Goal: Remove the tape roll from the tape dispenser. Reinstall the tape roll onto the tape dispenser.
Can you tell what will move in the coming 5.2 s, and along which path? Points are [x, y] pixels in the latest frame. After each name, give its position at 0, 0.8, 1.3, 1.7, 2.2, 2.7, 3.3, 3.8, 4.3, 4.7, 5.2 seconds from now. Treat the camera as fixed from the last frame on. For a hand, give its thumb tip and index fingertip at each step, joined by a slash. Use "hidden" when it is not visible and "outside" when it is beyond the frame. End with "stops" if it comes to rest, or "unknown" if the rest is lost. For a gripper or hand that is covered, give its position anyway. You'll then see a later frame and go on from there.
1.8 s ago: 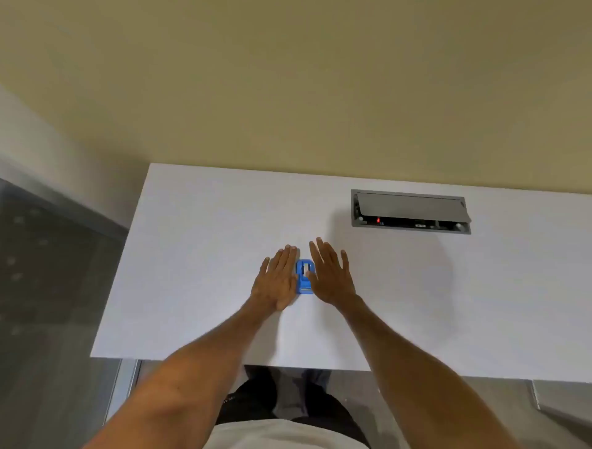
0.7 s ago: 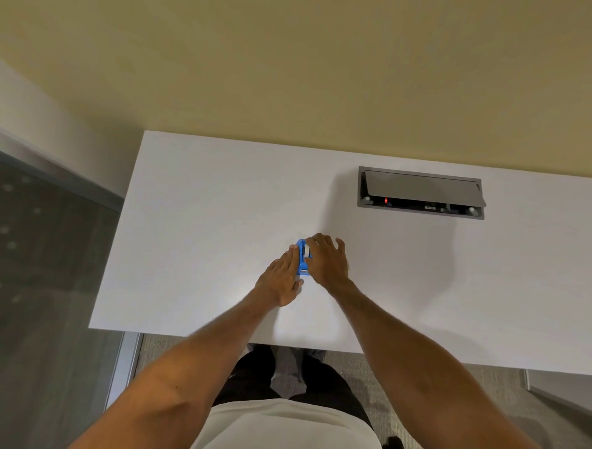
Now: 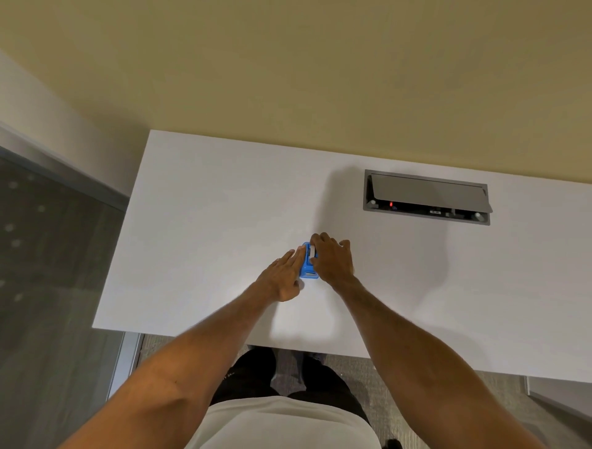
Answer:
thin white tape roll: [313, 252] [314, 252] [316, 253] [313, 252] [322, 259] [325, 264] [322, 254] [304, 246] [272, 245] [268, 239] [265, 237]
black tape spindle: hidden hidden [312, 253] [312, 252] [322, 259] [325, 265] [326, 254] [315, 248] [314, 246] [310, 242] [309, 243]
left hand: [298, 281]/[301, 245] [302, 282]/[303, 247] [303, 280]/[303, 246] [305, 249]/[310, 254] [319, 258]/[328, 264] [324, 262]/[333, 265] [320, 253]/[332, 256] [312, 238]/[305, 247] [272, 252]/[268, 237] [268, 249]/[266, 233] [267, 248]/[261, 229]
right hand: [311, 253]/[316, 239] [313, 256]/[318, 246] [319, 258]/[319, 248] [316, 262]/[319, 249] [327, 271]/[324, 254] [331, 277]/[326, 257] [328, 260]/[327, 249] [320, 255]/[320, 241] [317, 249]/[316, 242] [312, 243]/[310, 238] [311, 244]/[310, 239]

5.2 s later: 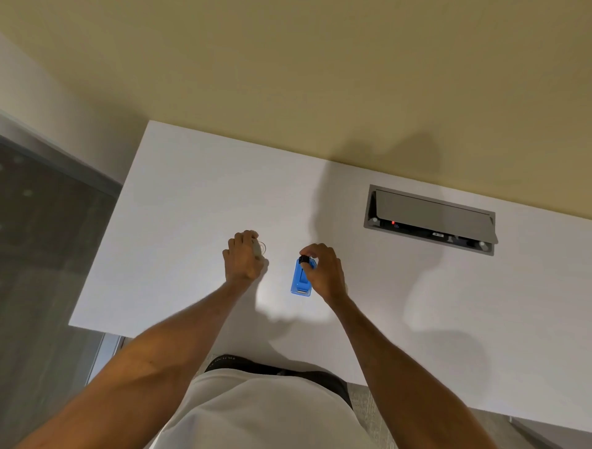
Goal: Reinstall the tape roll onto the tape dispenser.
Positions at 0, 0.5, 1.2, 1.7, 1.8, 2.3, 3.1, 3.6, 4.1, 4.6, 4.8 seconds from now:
black tape spindle: [303, 259] [307, 262] [313, 273] [313, 271] [315, 273] [320, 272] [311, 273] [320, 274] [314, 272] stops
clear tape roll: hidden hidden hidden hidden hidden [342, 293] [343, 291] [340, 281] [325, 279] [324, 275] [321, 272]
left hand: [260, 260]/[255, 239] [267, 258]/[279, 243] [307, 277]/[307, 270] [310, 275]/[309, 271] [312, 277]/[311, 276] [317, 274]/[320, 272] [307, 276]/[308, 275] [312, 278]/[319, 274] [309, 275]/[314, 269] [310, 272]/[318, 263] [311, 269]/[317, 260]
right hand: [306, 261]/[305, 255] [312, 264]/[310, 259] [324, 276]/[321, 274] [329, 281]/[327, 270] [344, 288]/[339, 270] [331, 303]/[347, 281] [334, 296]/[345, 283] [335, 290]/[339, 282] [323, 286]/[329, 275] [319, 284]/[328, 269] [317, 280]/[326, 266]

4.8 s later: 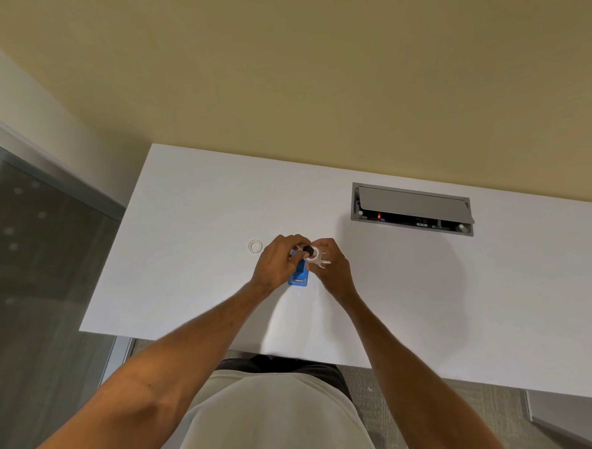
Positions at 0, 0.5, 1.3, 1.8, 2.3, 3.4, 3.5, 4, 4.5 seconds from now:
left hand: [302, 250]/[307, 243] [304, 252]/[306, 245] [301, 253]/[304, 248] [297, 257]/[304, 253] [290, 252]/[295, 247] [285, 268]/[293, 258] stops
right hand: [309, 260]/[316, 249] [308, 260]/[315, 249] [306, 259]/[312, 251] [302, 265]/[308, 253] stops

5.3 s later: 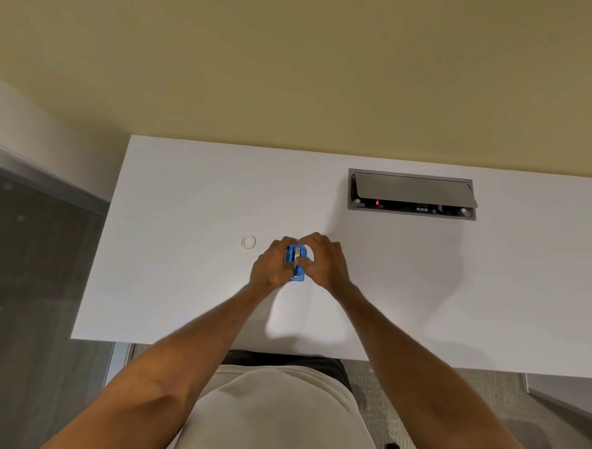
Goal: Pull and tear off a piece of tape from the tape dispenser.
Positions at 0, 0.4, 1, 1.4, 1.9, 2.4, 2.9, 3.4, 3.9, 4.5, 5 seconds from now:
right hand: [299, 255]/[302, 242] [295, 259]/[297, 240] [297, 246]/[302, 244] [297, 248]/[303, 246] [297, 247]/[306, 246] [298, 243]/[307, 244] [299, 242]/[306, 243] stops

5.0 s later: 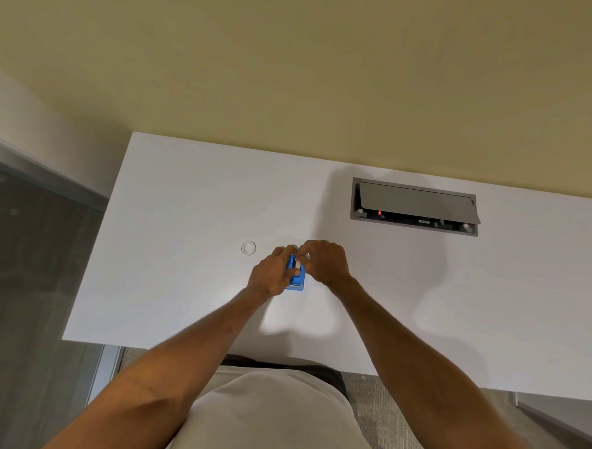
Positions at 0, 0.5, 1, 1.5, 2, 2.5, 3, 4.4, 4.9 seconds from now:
left hand: [298, 268]/[295, 252] [298, 269]/[295, 252] [295, 270]/[295, 251] [294, 272]/[295, 251] [295, 272]/[296, 253] [295, 271]/[294, 253] [284, 272]/[296, 256] [281, 276]/[294, 261] [287, 293]/[294, 255]
right hand: [299, 248]/[306, 254] [299, 249]/[307, 253] [299, 254]/[304, 253] [300, 253]/[305, 253] [299, 253]/[307, 257] [297, 251]/[304, 252] [311, 261]/[310, 261] [294, 280]/[297, 282] [296, 279]/[297, 280]

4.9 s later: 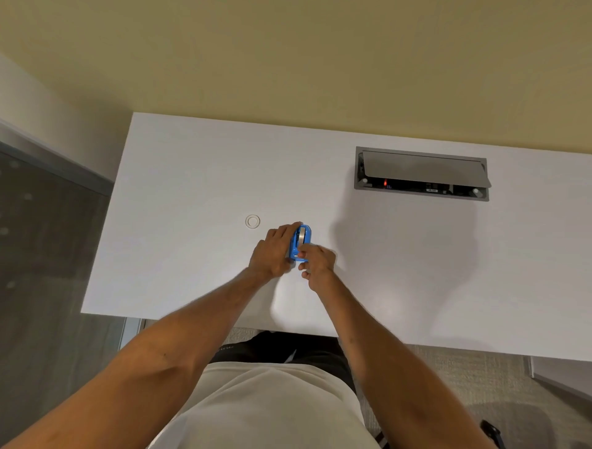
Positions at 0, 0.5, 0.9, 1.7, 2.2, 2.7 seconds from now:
left hand: [291, 262]/[297, 225] [297, 255]/[295, 225] [295, 255]/[295, 225] [289, 261]/[294, 225] [287, 260]/[294, 225] [287, 267]/[279, 226]
right hand: [300, 248]/[302, 250] [300, 251]/[301, 254] [301, 256]/[301, 262] [301, 259]/[300, 262] [302, 257]/[308, 268] [316, 262]/[321, 262]

